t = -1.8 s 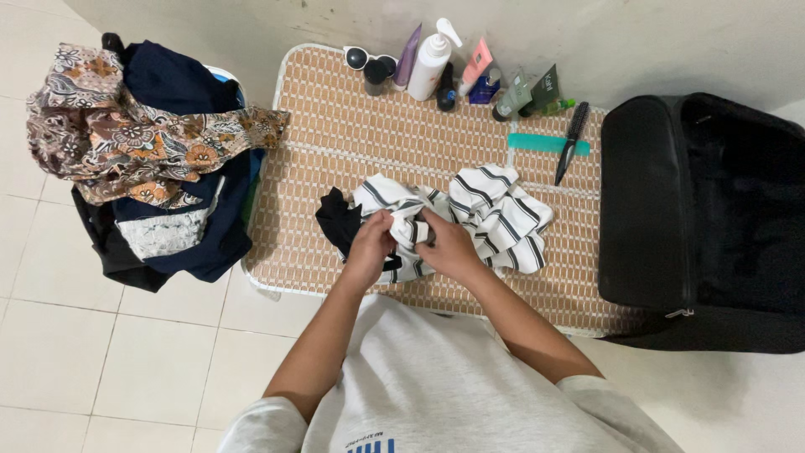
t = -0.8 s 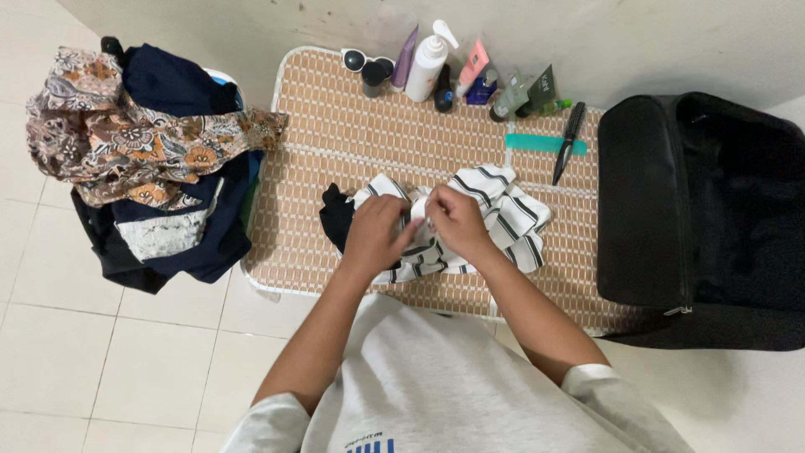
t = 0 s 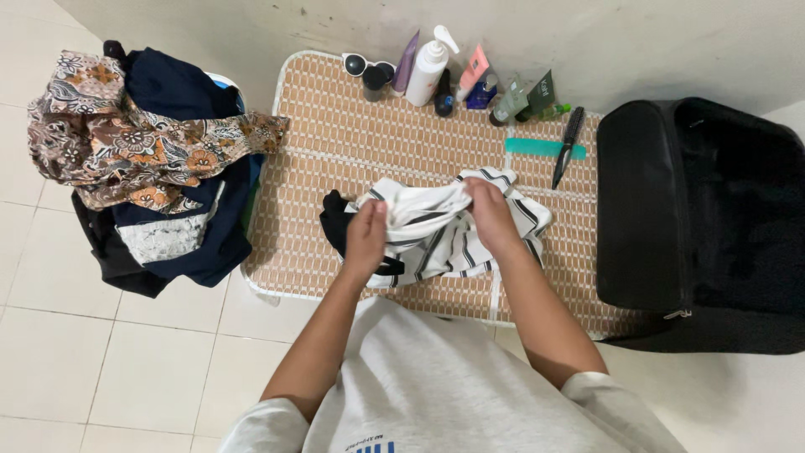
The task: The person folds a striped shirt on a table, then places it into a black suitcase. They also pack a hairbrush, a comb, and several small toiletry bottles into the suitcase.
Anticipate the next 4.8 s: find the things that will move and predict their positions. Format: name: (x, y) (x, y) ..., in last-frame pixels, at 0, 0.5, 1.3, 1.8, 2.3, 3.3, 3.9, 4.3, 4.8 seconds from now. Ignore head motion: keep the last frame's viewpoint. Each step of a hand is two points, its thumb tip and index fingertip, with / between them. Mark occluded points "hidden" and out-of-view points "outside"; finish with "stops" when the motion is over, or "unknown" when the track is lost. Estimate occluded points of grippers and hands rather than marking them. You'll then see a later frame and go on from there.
white striped polo shirt with black collar: (438, 233) (435, 228) (434, 222) (432, 224) (430, 214) (438, 206) (437, 212) (440, 216) (436, 220)
left hand: (380, 203)/(387, 214) (397, 217)/(398, 214) (341, 217)/(323, 227) (323, 198)/(331, 200) (347, 241)/(329, 259) (323, 234)/(312, 224) (379, 247)/(364, 229) (359, 261)/(352, 254) (385, 288)/(363, 295)
right hand: (464, 186)/(451, 187) (456, 178)/(451, 188) (492, 178)/(507, 160) (532, 180)/(526, 187) (540, 231)/(556, 241) (569, 237)/(582, 231) (511, 265)/(528, 254) (534, 262)/(546, 247) (529, 251)/(535, 245)

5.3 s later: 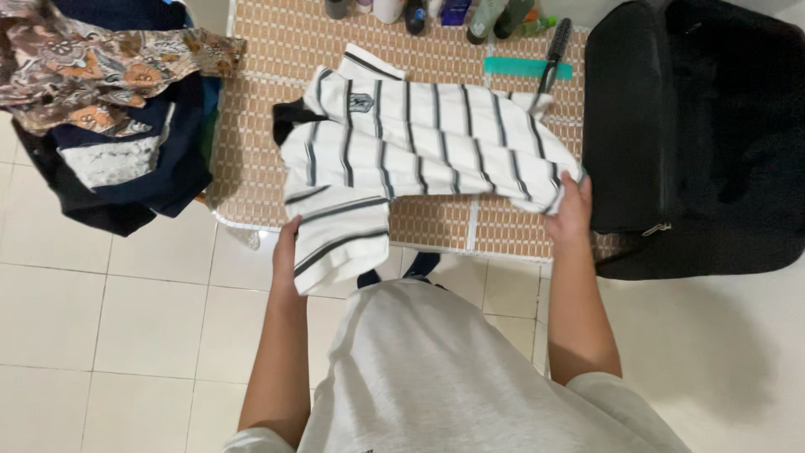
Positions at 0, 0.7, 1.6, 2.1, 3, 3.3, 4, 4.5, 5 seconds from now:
white striped polo shirt with black collar: (415, 148) (415, 169) (419, 176) (416, 172) (403, 169) (409, 171) (404, 167) (404, 168) (396, 166)
left hand: (298, 222)/(311, 219) (316, 209)/(303, 197) (286, 194)/(269, 200) (283, 204)/(274, 200) (294, 175)/(274, 193) (298, 191)/(298, 193) (294, 206)/(286, 194) (297, 202)/(290, 185) (275, 190)/(279, 171)
right hand: (563, 180)/(568, 171) (530, 225)/(538, 218) (559, 208)/(563, 218) (380, 210)/(383, 207) (313, 154)/(316, 151) (295, 185)/(309, 189) (310, 209)/(313, 195) (314, 208)/(317, 194) (328, 195)/(325, 186)

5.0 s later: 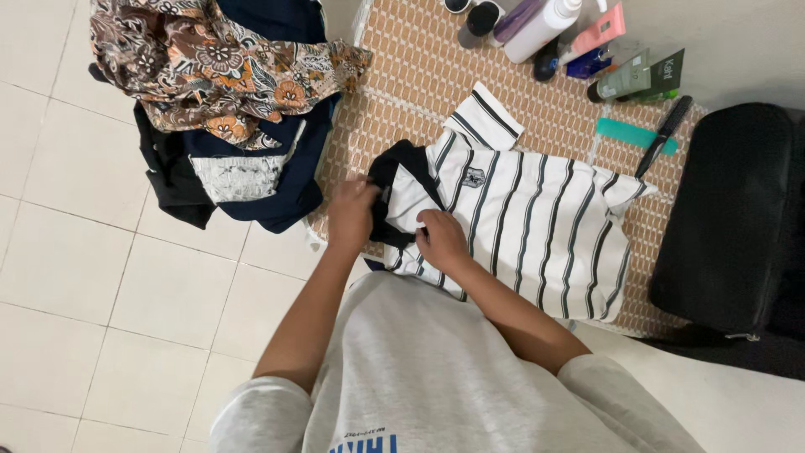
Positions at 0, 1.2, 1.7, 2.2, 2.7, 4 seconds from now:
left hand: (364, 211)/(374, 194) (385, 201)/(381, 183) (391, 164)/(397, 146) (377, 162)/(377, 151) (380, 233)/(381, 225) (363, 192)/(355, 203)
right hand: (420, 233)/(420, 223) (418, 186)/(424, 181) (415, 162)/(422, 161) (437, 162)/(446, 159) (403, 258)/(413, 258) (412, 250)/(419, 254)

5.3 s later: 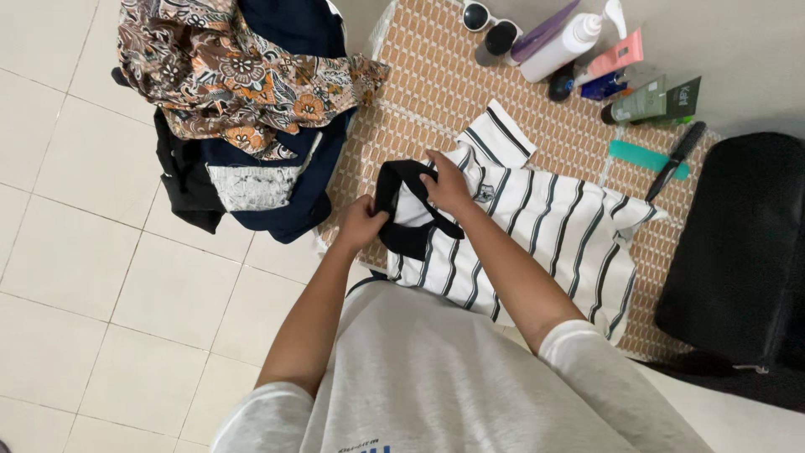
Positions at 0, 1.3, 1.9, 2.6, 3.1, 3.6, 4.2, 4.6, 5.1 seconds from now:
white striped polo shirt with black collar: (507, 237) (504, 221) (500, 228) (501, 229) (496, 227) (508, 226) (489, 221) (499, 215) (506, 214)
left hand: (389, 214)/(378, 211) (414, 171)/(408, 162) (425, 155)/(420, 138) (444, 136)/(431, 130) (444, 141)/(431, 116) (460, 245)/(465, 229) (384, 284)/(352, 273) (376, 279)/(362, 268) (364, 265)/(368, 258)
right hand: (423, 174)/(428, 148) (535, 118)/(548, 110) (634, 223)/(639, 233) (665, 205)/(649, 216) (642, 197)/(638, 198) (680, 191)/(693, 190) (617, 306)/(609, 300) (601, 321)/(600, 314) (632, 316)/(623, 311)

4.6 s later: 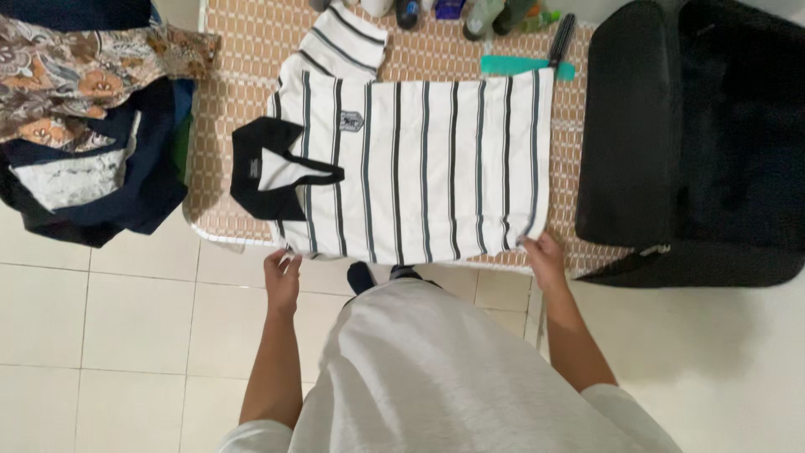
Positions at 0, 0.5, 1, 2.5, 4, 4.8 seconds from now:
white striped polo shirt with black collar: (396, 164) (393, 157) (386, 176) (395, 183) (396, 167) (391, 182)
left hand: (297, 259)/(284, 253) (265, 244)/(273, 237) (270, 259)/(275, 257) (364, 186)/(355, 157) (321, 97)/(305, 73) (360, 158)/(331, 128)
right hand: (522, 237)/(522, 231) (550, 224)/(543, 222) (539, 259)/(532, 257) (542, 153)/(548, 141) (543, 136)/(544, 139) (534, 143)/(534, 141)

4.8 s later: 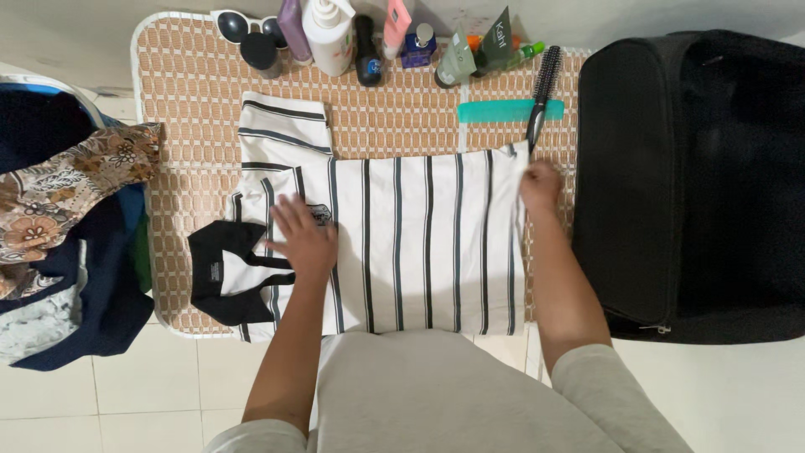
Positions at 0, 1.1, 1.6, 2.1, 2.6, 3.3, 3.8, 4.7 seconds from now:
left hand: (329, 223)/(292, 197) (234, 213)/(222, 209) (249, 168)/(241, 166) (251, 171)/(234, 162) (264, 317)/(233, 318) (262, 323)/(241, 328) (281, 349)/(277, 339) (202, 292)/(228, 267)
right hand: (526, 174)/(526, 172) (536, 161)/(543, 160) (556, 136)/(546, 146) (529, 154)/(533, 156) (513, 240)/(526, 244) (513, 298)/(518, 302) (518, 314)/(513, 312) (540, 255)/(528, 248)

